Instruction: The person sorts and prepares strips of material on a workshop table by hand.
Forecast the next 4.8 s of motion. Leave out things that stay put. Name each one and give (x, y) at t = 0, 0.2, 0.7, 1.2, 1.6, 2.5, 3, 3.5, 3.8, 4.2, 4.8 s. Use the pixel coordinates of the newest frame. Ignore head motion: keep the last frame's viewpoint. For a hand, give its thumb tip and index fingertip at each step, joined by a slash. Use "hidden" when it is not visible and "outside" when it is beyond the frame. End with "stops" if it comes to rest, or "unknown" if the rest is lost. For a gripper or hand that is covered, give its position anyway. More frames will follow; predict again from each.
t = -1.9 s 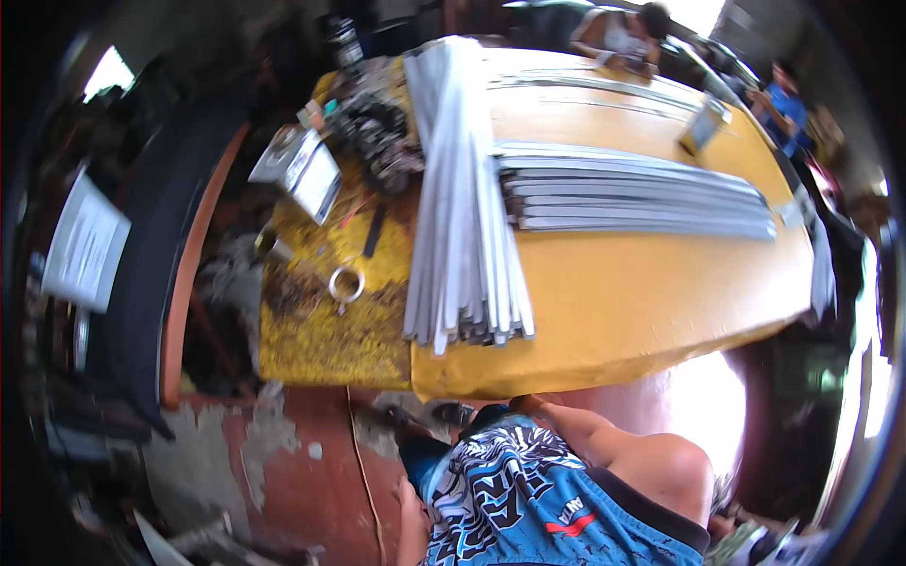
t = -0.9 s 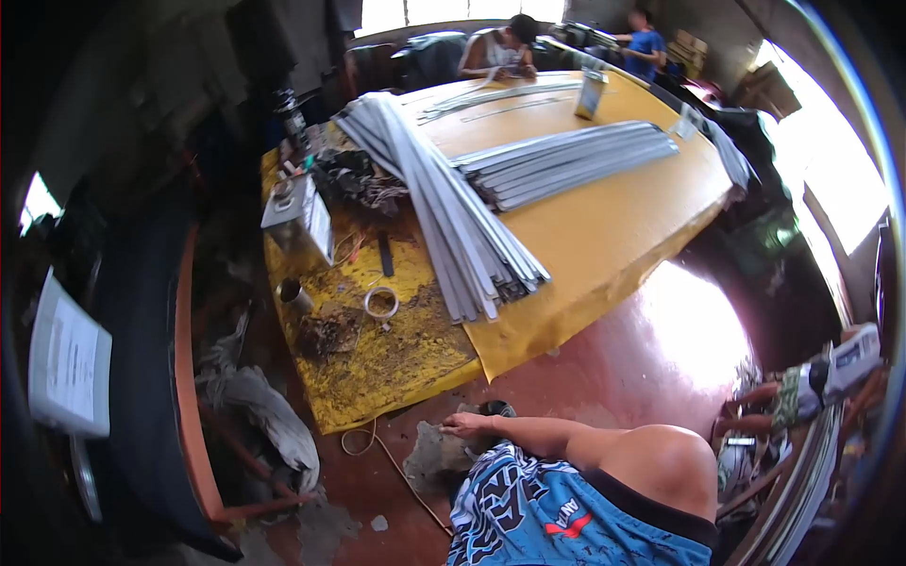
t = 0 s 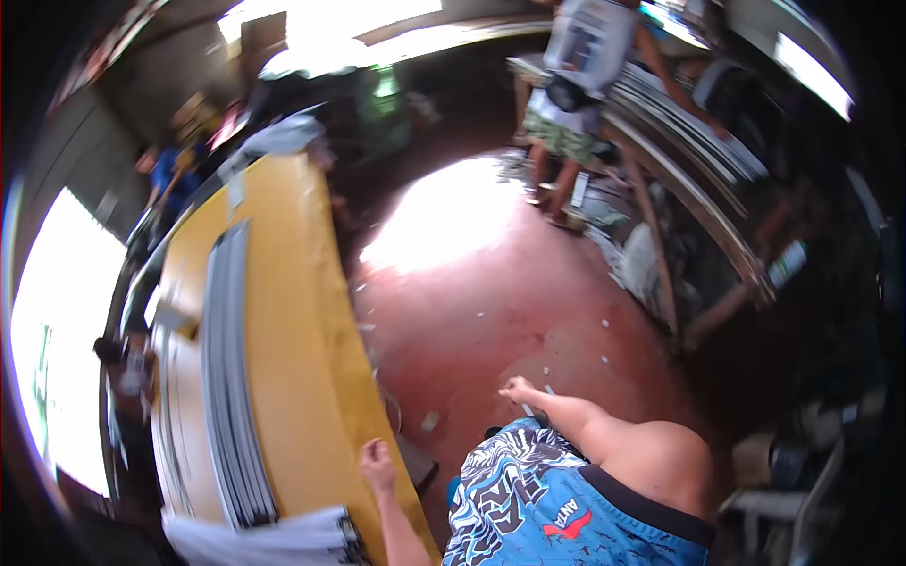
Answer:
left hand: (380, 446)/(378, 443) (320, 411)/(311, 409) (301, 344)/(284, 344) (298, 301)/(285, 300) (315, 276)/(301, 274) (319, 272)/(305, 273) (303, 287)/(291, 288) (301, 279)/(282, 282) (286, 261)/(268, 278) stops
right hand: (497, 392)/(504, 392) (511, 360)/(514, 367) (540, 424)/(542, 433) (458, 272)/(460, 277) (510, 374)/(510, 380) (505, 393)/(503, 398) (517, 340)/(517, 344) (465, 279)/(468, 280) (402, 203)/(403, 204) (368, 241)/(371, 243) (293, 202)/(296, 196)

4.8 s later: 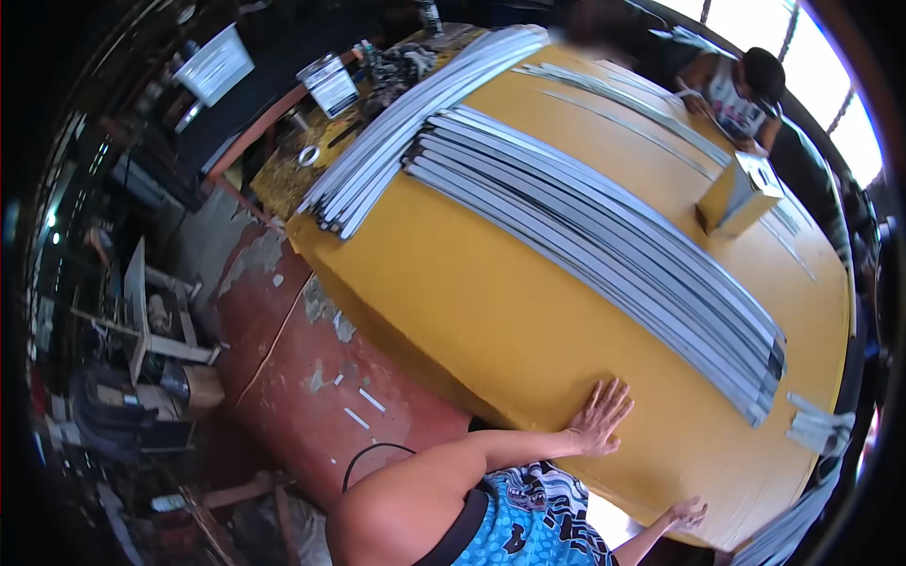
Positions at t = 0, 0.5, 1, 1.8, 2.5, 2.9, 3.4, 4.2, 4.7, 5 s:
left hand: (618, 441)/(630, 399) (616, 443)/(631, 400) (602, 457)/(632, 418) (607, 462)/(637, 428) (598, 461)/(628, 431) (609, 462)/(641, 434) (611, 458)/(640, 434) (624, 452)/(640, 432) (633, 485)/(646, 460) (689, 509)/(708, 494)
right hand: (699, 499)/(701, 507) (701, 474)/(711, 485) (671, 472)/(687, 479) (655, 471)/(677, 477) (656, 465)/(674, 471) (660, 469)/(679, 478) (659, 472)/(678, 479) (633, 509)/(654, 497) (633, 557)/(637, 549) (680, 555)/(682, 549)

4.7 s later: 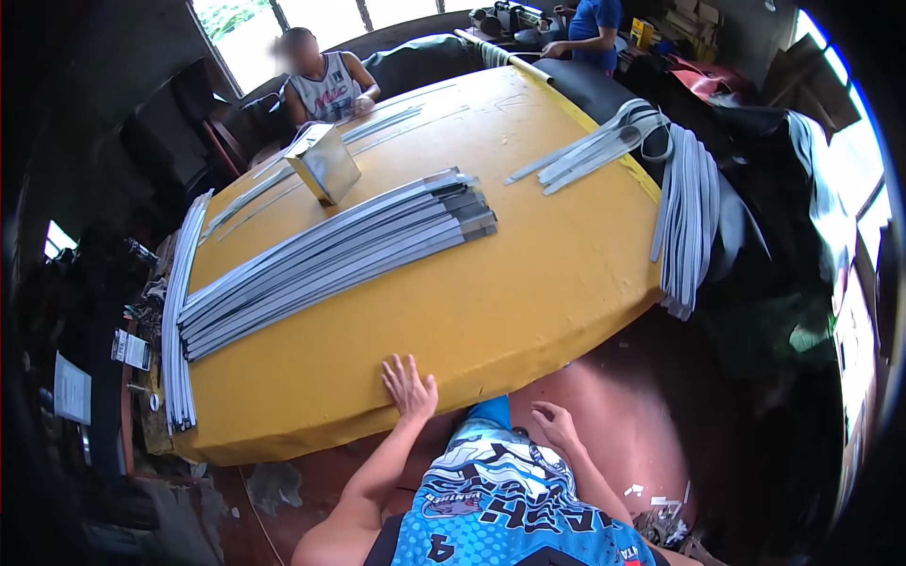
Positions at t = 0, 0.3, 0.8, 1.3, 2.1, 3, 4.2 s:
bunch of long light gray strips: (587, 153) (587, 153) (587, 153) (591, 151) (617, 103) (617, 155) (624, 151)
left hand: (429, 377)/(408, 355) (509, 335)/(501, 310) (544, 202)/(539, 194) (550, 183)/(541, 176) (593, 94)/(587, 96) (596, 186)/(591, 185) (571, 120)/(564, 124)
right hand: (533, 412)/(533, 403) (575, 361)/(575, 356) (599, 307)/(596, 306) (636, 264)/(628, 262) (626, 198)/(606, 201) (623, 148)/(611, 144) (619, 168)/(609, 170)

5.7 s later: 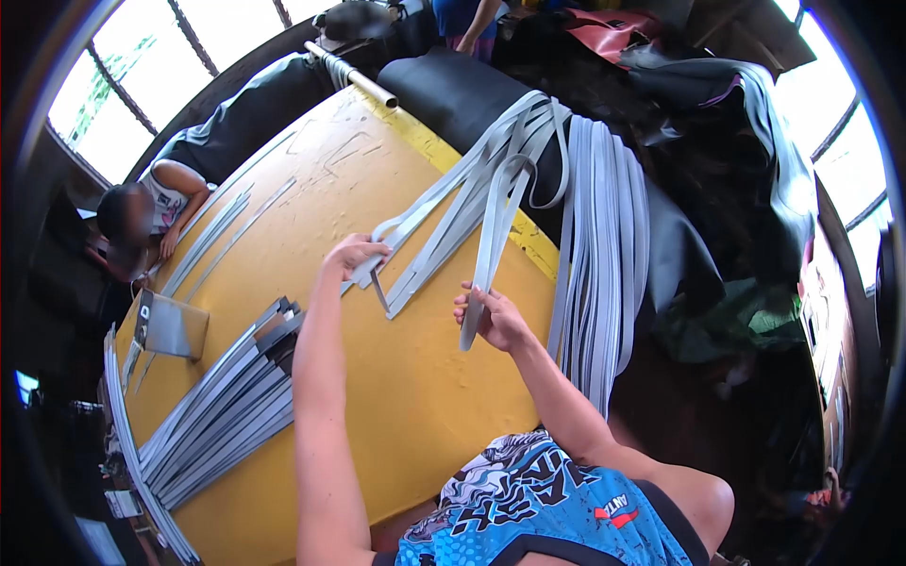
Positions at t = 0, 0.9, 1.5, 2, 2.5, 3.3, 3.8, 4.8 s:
bunch of long light gray strips: (490, 233) (493, 233) (498, 226) (503, 209) (497, 199) (494, 179) (493, 178) (491, 127)
left hand: (391, 243)/(387, 246) (429, 264)/(406, 256) (422, 256)/(403, 252) (418, 172)/(406, 176) (396, 241)/(381, 245) (433, 180)/(433, 198) (466, 210)/(448, 196) (450, 166)/(424, 148)
right hand: (478, 287)/(464, 286) (481, 288)/(468, 288) (482, 288)/(469, 288) (481, 282)/(466, 285) (487, 238)/(465, 245) (453, 215)/(433, 248) (463, 217)/(451, 254) (617, 31)/(578, 37)

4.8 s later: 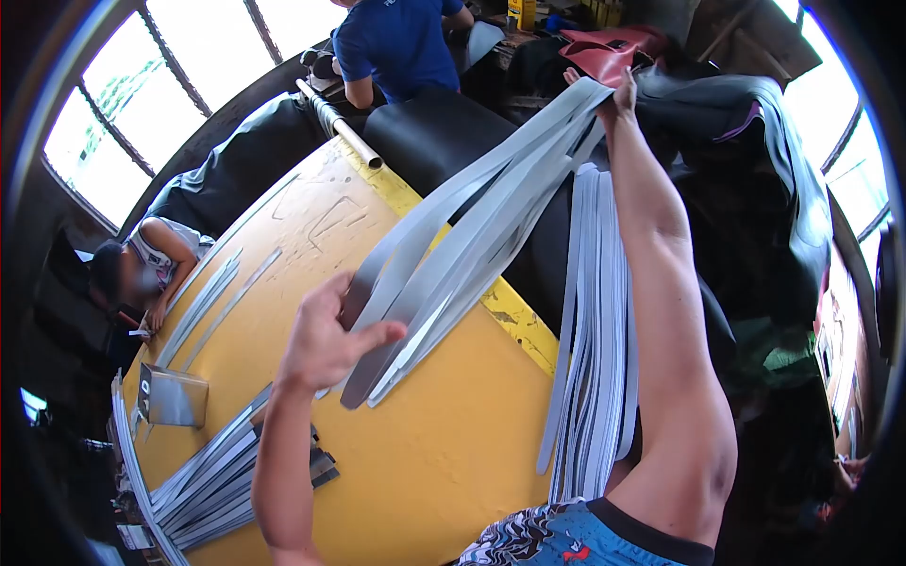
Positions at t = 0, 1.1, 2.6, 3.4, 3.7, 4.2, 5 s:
bunch of long light gray strips: (474, 219) outside (245, 554) (237, 548) stops
left hand: (408, 330)/(382, 290) outside (207, 563)/(192, 551) (211, 557)/(198, 547) (209, 556)/(196, 549) (205, 554)/(196, 551) (211, 562)/(201, 558)
right hand: (625, 66)/(579, 75) (520, 467)/(492, 412) (339, 523)/(353, 516) (284, 521)/(294, 511) (281, 537)/(289, 531) (286, 564)/(290, 558) (288, 563)/(293, 558)

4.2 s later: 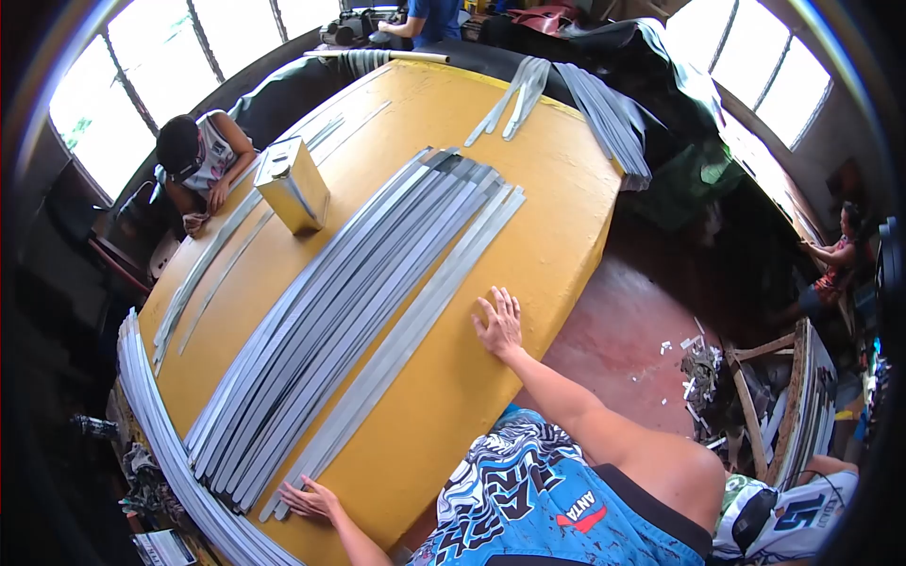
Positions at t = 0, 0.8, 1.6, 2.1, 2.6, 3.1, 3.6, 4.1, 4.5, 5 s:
left hand: (300, 478)/(281, 483) (318, 477)/(297, 482) (367, 463)/(338, 464) (367, 464)/(338, 464) unknown
right hand: (475, 317)/(482, 299) (476, 318)/(484, 298) (535, 278)/(548, 261) (535, 279)/(548, 262) unknown

